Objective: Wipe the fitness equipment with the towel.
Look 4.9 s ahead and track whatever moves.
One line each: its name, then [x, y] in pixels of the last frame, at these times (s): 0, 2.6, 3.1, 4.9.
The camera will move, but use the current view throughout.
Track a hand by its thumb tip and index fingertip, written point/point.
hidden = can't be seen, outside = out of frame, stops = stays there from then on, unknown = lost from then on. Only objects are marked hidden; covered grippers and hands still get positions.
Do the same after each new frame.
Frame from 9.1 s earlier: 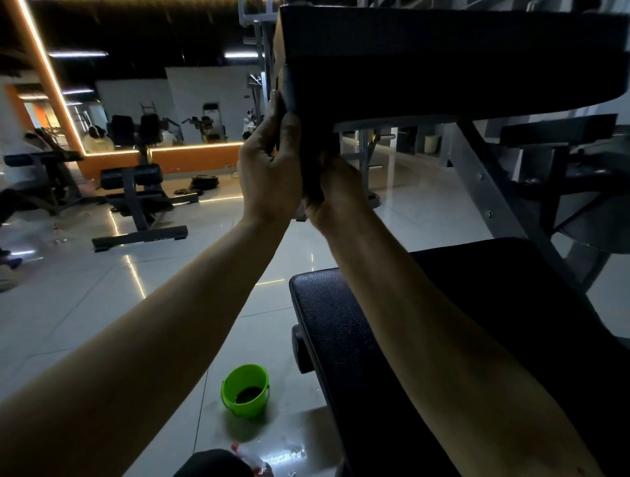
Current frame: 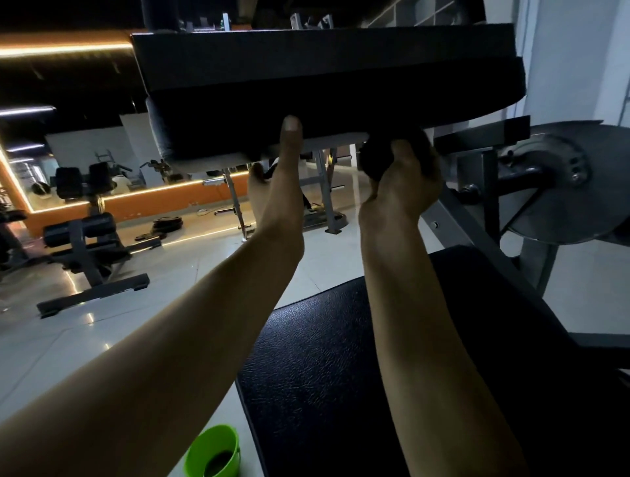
dark towel: [387, 152] [379, 159] [354, 160] hidden
left hand: [295, 134]/[273, 158] [321, 131]/[295, 141] [323, 134]/[299, 140] unknown
right hand: [386, 144]/[415, 135] [377, 156]/[384, 157] [372, 152]/[374, 156] unknown

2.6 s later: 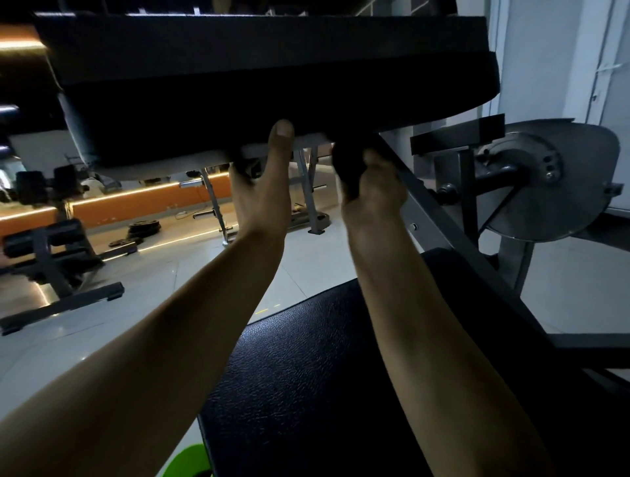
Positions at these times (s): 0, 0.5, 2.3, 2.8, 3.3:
dark towel: [350, 160] [325, 162] hidden hidden hidden

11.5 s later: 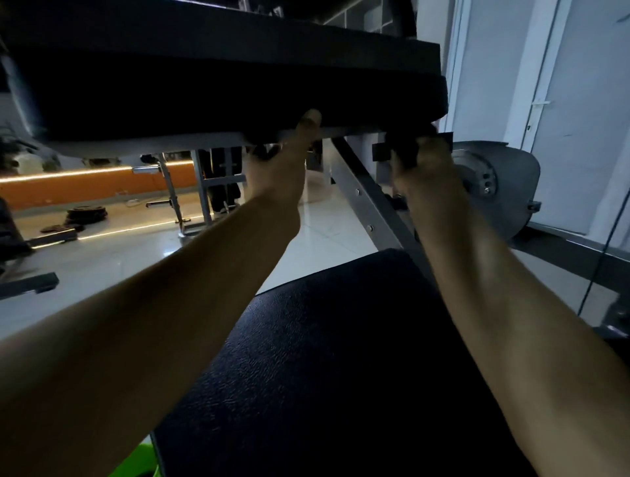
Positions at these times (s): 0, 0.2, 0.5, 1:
dark towel: hidden [362, 151] [409, 141] [430, 129]

